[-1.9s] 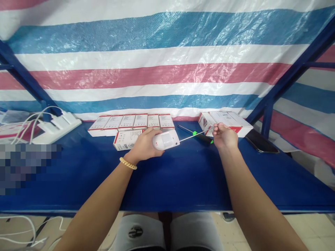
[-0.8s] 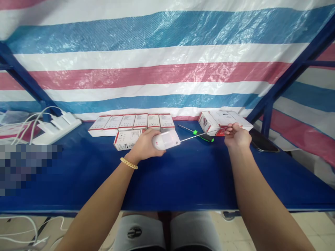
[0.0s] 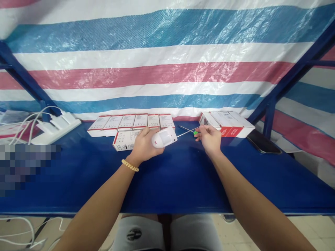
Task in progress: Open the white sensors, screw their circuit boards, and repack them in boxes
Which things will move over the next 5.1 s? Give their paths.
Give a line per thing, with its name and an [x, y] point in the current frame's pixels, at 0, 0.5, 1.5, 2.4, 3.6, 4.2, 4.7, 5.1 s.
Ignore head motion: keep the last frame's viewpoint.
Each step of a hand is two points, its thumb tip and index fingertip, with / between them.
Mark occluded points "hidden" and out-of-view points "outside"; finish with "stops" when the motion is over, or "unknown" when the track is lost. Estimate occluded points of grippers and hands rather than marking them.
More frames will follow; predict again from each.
white sensor body with red circuit board: [165, 139] [168, 135] [173, 140] [177, 146] [155, 144] [138, 136] [160, 142] [160, 142]
white sensor front cover: [164, 137] [167, 134] [170, 140] [177, 146] [156, 143] [138, 134] [160, 142] [159, 141]
green and black screwdriver: [196, 133] [196, 133] [196, 133] [196, 133] [196, 123] [191, 128] [196, 136] [195, 136]
left hand: [163, 147]/[161, 130] [168, 144]/[161, 129] [173, 141]/[177, 137] [172, 151]/[177, 134] [152, 148]/[160, 136] [138, 143]/[136, 134] [156, 148]/[163, 135] [156, 148]/[162, 134]
right hand: [195, 123]/[197, 128] [175, 138]/[178, 127] [167, 158]/[178, 122] [175, 142]/[174, 147] [195, 128]/[195, 128] [195, 128]/[197, 126] [202, 128]/[209, 132] [201, 129]/[207, 133]

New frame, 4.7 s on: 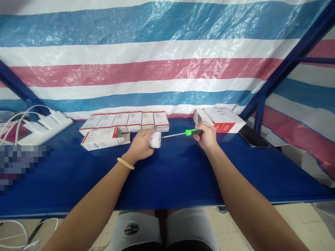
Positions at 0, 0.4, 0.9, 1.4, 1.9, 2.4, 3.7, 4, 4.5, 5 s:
white sensor body with red circuit board: [155, 140] [155, 140] [154, 139] [151, 138] [148, 140] stops
white sensor front cover: [154, 139] [154, 139] [154, 138] [151, 137] [148, 139] stops
green and black screwdriver: [189, 132] [189, 133] [189, 131] [185, 131] [182, 132] stops
left hand: [151, 145]/[157, 133] [150, 146]/[157, 132] [152, 145]/[155, 130] [153, 145]/[152, 130] stops
right hand: [195, 125]/[202, 129] [195, 126]/[201, 130] [196, 125]/[201, 129] [193, 122]/[195, 128] [186, 125]/[193, 125] [190, 123]/[191, 123] [186, 125]/[190, 128] [188, 129]/[191, 123] [190, 121]/[188, 127] [189, 133]/[192, 123]

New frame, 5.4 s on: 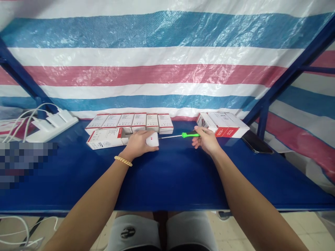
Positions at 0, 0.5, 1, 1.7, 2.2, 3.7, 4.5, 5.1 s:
white sensor body with red circuit board: [152, 141] [153, 141] [152, 140] [153, 140] [154, 140] [155, 149] [155, 148] [169, 157]
white sensor front cover: [152, 140] [153, 141] [151, 139] [152, 139] [154, 140] [155, 147] [156, 147] [169, 156]
green and black screwdriver: [186, 135] [187, 134] [186, 133] [187, 134] [189, 134] [201, 132] [195, 130] [191, 137]
left hand: [157, 147]/[155, 132] [157, 148]/[156, 133] [156, 146]/[153, 131] [157, 146]/[155, 131] [158, 147]/[157, 132] [156, 135]/[156, 138] [159, 157]/[160, 139] [170, 165]/[173, 150]
right hand: [194, 124]/[194, 130] [195, 129]/[195, 124] [194, 135]/[197, 127] [193, 135]/[197, 125] [193, 131]/[198, 128] [209, 129]/[213, 126] [197, 131]/[203, 128] [182, 142]/[182, 134]

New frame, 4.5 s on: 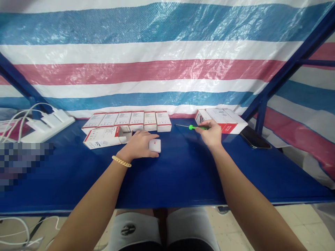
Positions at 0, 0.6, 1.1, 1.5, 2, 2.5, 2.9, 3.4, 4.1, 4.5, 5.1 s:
white sensor body with red circuit board: [153, 146] [167, 155] [169, 152] [169, 152] [172, 153] [172, 153] [172, 153] [172, 153] [172, 153] [171, 152] [169, 151]
white sensor front cover: [154, 145] [167, 154] [169, 149] [170, 150] [171, 141] [169, 134] [171, 137] [141, 130] [148, 135] stops
green and black screwdriver: [193, 128] [188, 134] [178, 129] stops
left hand: [157, 155]/[158, 137] [168, 163]/[171, 148] [163, 161]/[165, 143] [167, 162]/[169, 142] [169, 149]/[167, 134] [161, 129]/[163, 134] [168, 146]/[167, 132] [135, 121]/[135, 134] [140, 128]/[134, 125] [165, 155]/[166, 141] [166, 160]/[165, 149]
right hand: [195, 128]/[201, 125] [180, 139]/[180, 131] [173, 159]/[167, 143] [171, 161]/[167, 147] [171, 150]/[170, 136] [177, 131]/[175, 132] [177, 136]/[177, 129] [174, 137]/[174, 131] [175, 139]/[174, 134] [174, 164]/[168, 143] [179, 159]/[173, 146]

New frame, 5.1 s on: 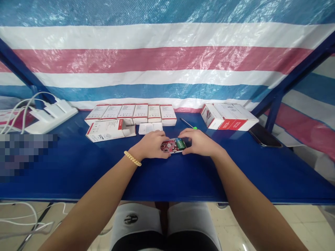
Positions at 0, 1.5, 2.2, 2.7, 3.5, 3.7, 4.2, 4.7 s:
green battery pack: [181, 144] [186, 143] [182, 142] [186, 137] [185, 134] [185, 134] [187, 134] [183, 145]
left hand: [170, 154]/[169, 143] [171, 156]/[172, 145] [171, 155]/[168, 146] [172, 155]/[171, 139] [172, 146]/[172, 146] [171, 144]/[173, 145] [173, 150]/[173, 138] [167, 151]/[173, 139]
right hand: [183, 154]/[177, 141] [181, 137]/[181, 133] [180, 136]/[180, 133] [182, 129]/[181, 128] [180, 135]/[176, 133] [179, 135]/[175, 134] [181, 134]/[176, 133] [177, 139]/[175, 137]

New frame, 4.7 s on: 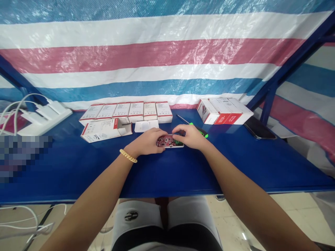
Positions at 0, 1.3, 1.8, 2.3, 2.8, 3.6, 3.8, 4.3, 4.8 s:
white sensor body with red circuit board: [170, 142] [175, 146] [178, 145] [178, 145] [178, 145] [177, 142] stops
green and black screwdriver: [193, 125] [207, 112] [190, 122] [189, 123] [190, 122] [168, 118] [170, 117] [170, 118] [172, 119]
green battery pack: [178, 141] [184, 144] [187, 144] [187, 144] [186, 145] [185, 139] stops
left hand: [164, 148]/[170, 136] [168, 155]/[170, 137] [172, 156]/[172, 142] [171, 155]/[173, 141] [171, 154]/[173, 141] [174, 151]/[171, 141] stops
right hand: [173, 136]/[172, 134] [220, 100]/[219, 102] [200, 108]/[196, 99] [198, 112]/[200, 96] [201, 113]/[205, 93] [171, 110]/[167, 86] [171, 107]/[170, 87] [167, 109]/[172, 88] [174, 110]/[176, 89]

